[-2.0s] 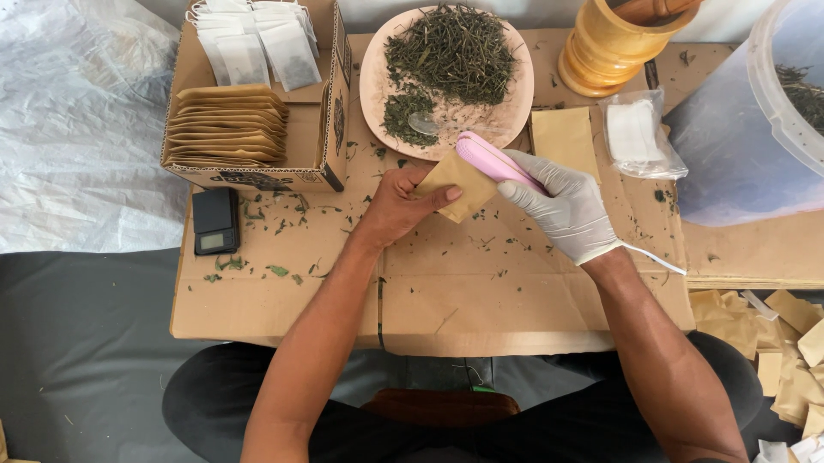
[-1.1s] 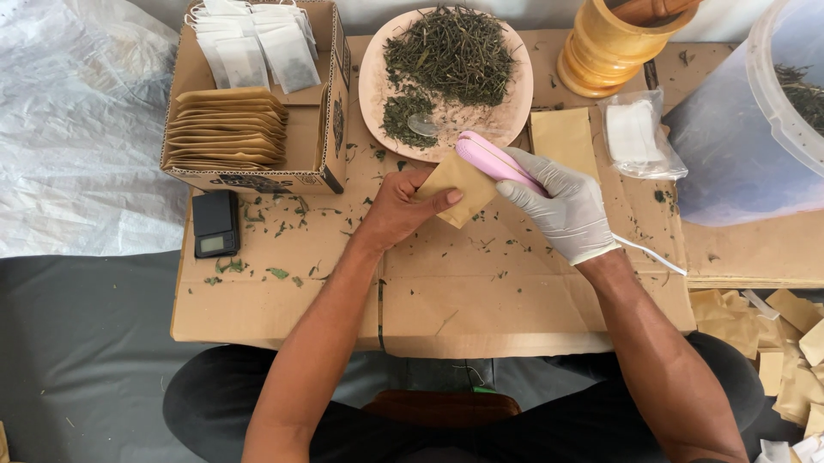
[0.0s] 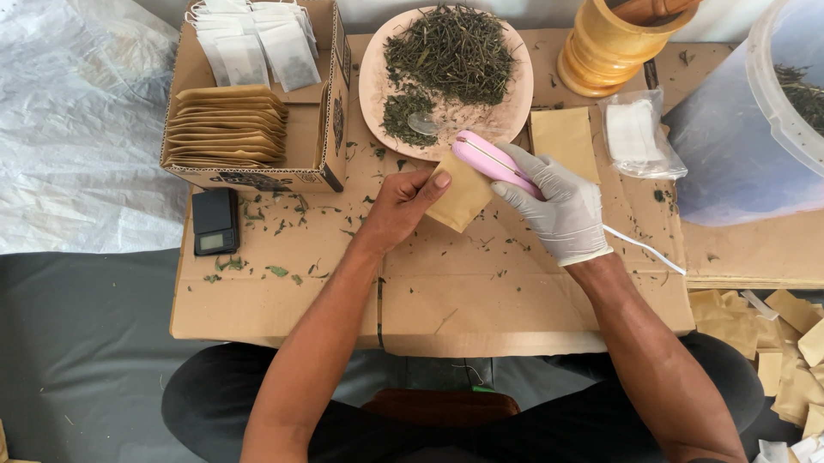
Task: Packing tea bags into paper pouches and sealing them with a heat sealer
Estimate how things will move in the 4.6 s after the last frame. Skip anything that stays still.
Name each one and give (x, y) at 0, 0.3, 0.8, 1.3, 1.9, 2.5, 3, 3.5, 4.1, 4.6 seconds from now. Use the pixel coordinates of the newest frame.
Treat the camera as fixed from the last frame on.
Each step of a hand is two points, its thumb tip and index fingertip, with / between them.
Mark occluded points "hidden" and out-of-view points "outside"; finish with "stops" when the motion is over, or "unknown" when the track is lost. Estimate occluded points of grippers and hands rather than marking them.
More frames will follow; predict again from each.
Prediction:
pink heat sealer: (501, 166) (500, 166) (556, 146) (535, 195) (516, 215) (516, 212) (516, 210) (517, 211) (520, 212) (530, 216)
brown paper pouch: (458, 194) (458, 193) (455, 172) (442, 158) (260, 68) (311, 88) (321, 114) (319, 121) (321, 133) (321, 133)
left hand: (445, 178)/(442, 201) (445, 179)/(440, 204) (436, 166)/(428, 202) (424, 159)/(392, 192) (245, 61)/(243, 23) (306, 93)/(296, 63) (312, 117)/(318, 88) (308, 114)/(317, 92) (285, 89)/(277, 62) (242, 37)/(244, 40)
right hand: (495, 184)/(502, 147) (496, 188)/(506, 146) (540, 164)/(568, 115) (529, 215)/(531, 170) (512, 233)/(517, 185) (510, 231)/(516, 181) (509, 231)/(518, 182) (507, 230)/(517, 181) (504, 222)/(514, 180) (477, 249)/(473, 252)

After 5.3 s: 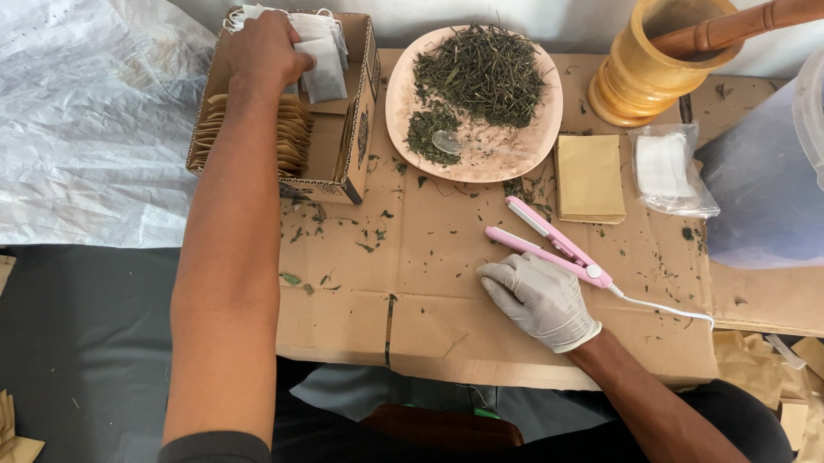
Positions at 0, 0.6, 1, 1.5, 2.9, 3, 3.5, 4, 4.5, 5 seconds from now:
pink heat sealer: (547, 244) (547, 244) (547, 244) (547, 244) (547, 244) (547, 244) (547, 244) (542, 245) (584, 248) (557, 248)
white tea bag: (322, 69) (320, 58) (324, 26) (499, 205) (543, 250) (544, 255) (487, 207) (476, 207) (518, 231) (542, 243)
left hand: (313, 64)/(298, 48) (298, 55)/(295, 44) (316, 18)/(299, 3) (491, 207)/(491, 199) (529, 253)/(523, 247) (528, 253)/(522, 249) (462, 214)/(463, 205) (452, 213)/(452, 198) (489, 245)/(493, 222) (514, 252)/(516, 234)
right hand: (491, 276)/(482, 273) (491, 275)/(482, 270) (490, 276)/(483, 268) (511, 269)/(538, 230) (546, 229)/(556, 216) (554, 227)/(558, 222) (560, 249)/(574, 220) (537, 271)/(553, 229) (578, 279)/(589, 220) (552, 276)/(564, 231)

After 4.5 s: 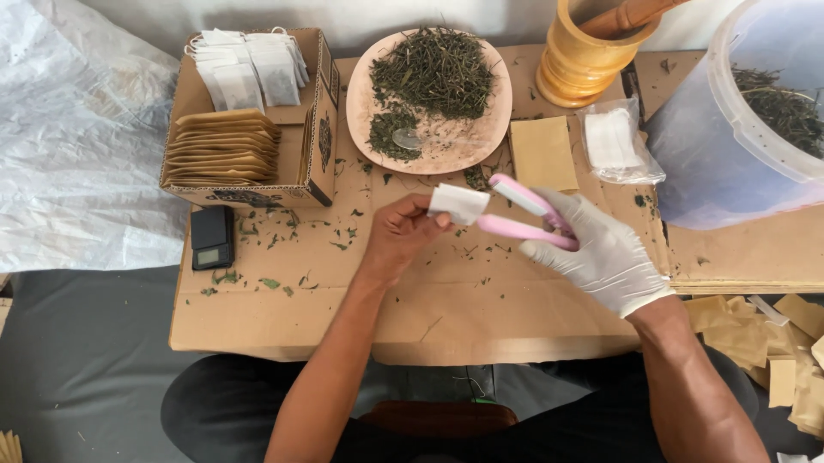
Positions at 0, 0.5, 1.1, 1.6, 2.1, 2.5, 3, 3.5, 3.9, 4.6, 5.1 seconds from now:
pink heat sealer: (533, 219) (513, 223) (508, 221) (503, 219) (482, 194) (462, 184) (467, 182) stops
white tea bag: (458, 205) (486, 218) (480, 224) (476, 227) (450, 206) (428, 202) (436, 195) (442, 191) stops
left hand: (447, 226)/(449, 204) (474, 232)/(475, 215) (474, 233)/(473, 219) (476, 234)/(474, 220) (456, 201)/(456, 195) (438, 197)/(433, 191) (436, 193)/(436, 182) (441, 192)/(443, 179) (444, 193)/(445, 180) (438, 188)/(440, 181) (437, 188)/(440, 180)
right hand: (530, 248)/(535, 192) (510, 249)/(517, 207) (506, 241)/(510, 209) (498, 239)/(503, 208) (474, 209)/(484, 185) (451, 204)/(461, 179) (457, 200)/(469, 174) (460, 193)/(470, 167) stops

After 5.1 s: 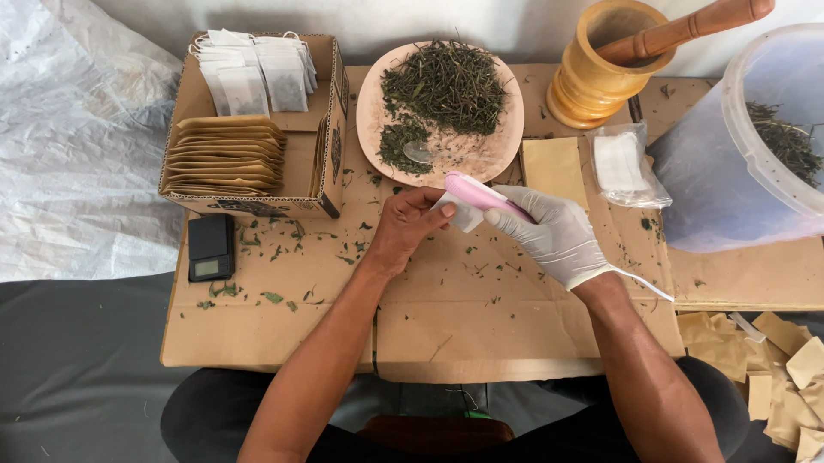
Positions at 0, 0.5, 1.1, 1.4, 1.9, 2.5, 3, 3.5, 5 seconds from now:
left hand: (455, 209)/(457, 200) (474, 227)/(474, 203) (473, 225)/(471, 207) (472, 224)/(472, 206) (472, 222)/(471, 208) (466, 213)/(464, 202) (468, 214)/(468, 203) stops

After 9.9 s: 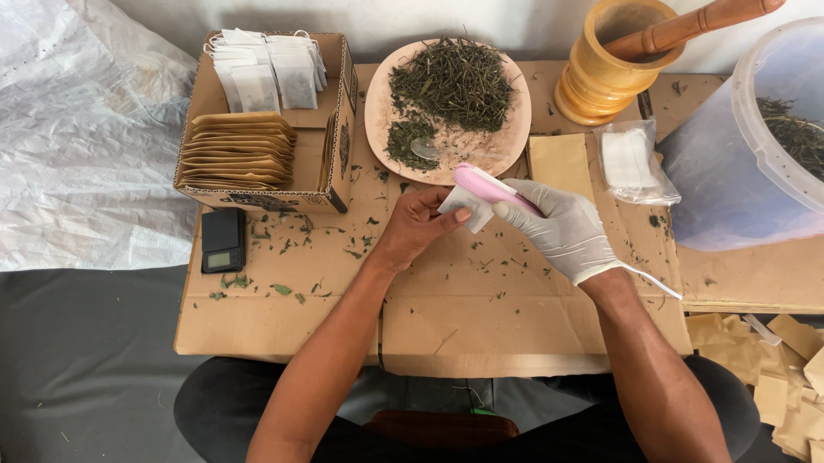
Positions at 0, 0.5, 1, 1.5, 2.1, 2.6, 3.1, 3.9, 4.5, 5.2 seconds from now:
pink heat sealer: (500, 192) (500, 191) (499, 191) (497, 195) (498, 195) (498, 194) (498, 194) (495, 199) (499, 205) (496, 208)
right hand: (489, 205)/(497, 185) (488, 205)/(500, 183) (487, 204)/(497, 184) (488, 208)/(497, 187) (487, 208)/(497, 187) (488, 207)/(498, 187) (498, 207)/(509, 181) (487, 211)/(495, 190) (496, 210)/(491, 205) (487, 224)/(499, 197)

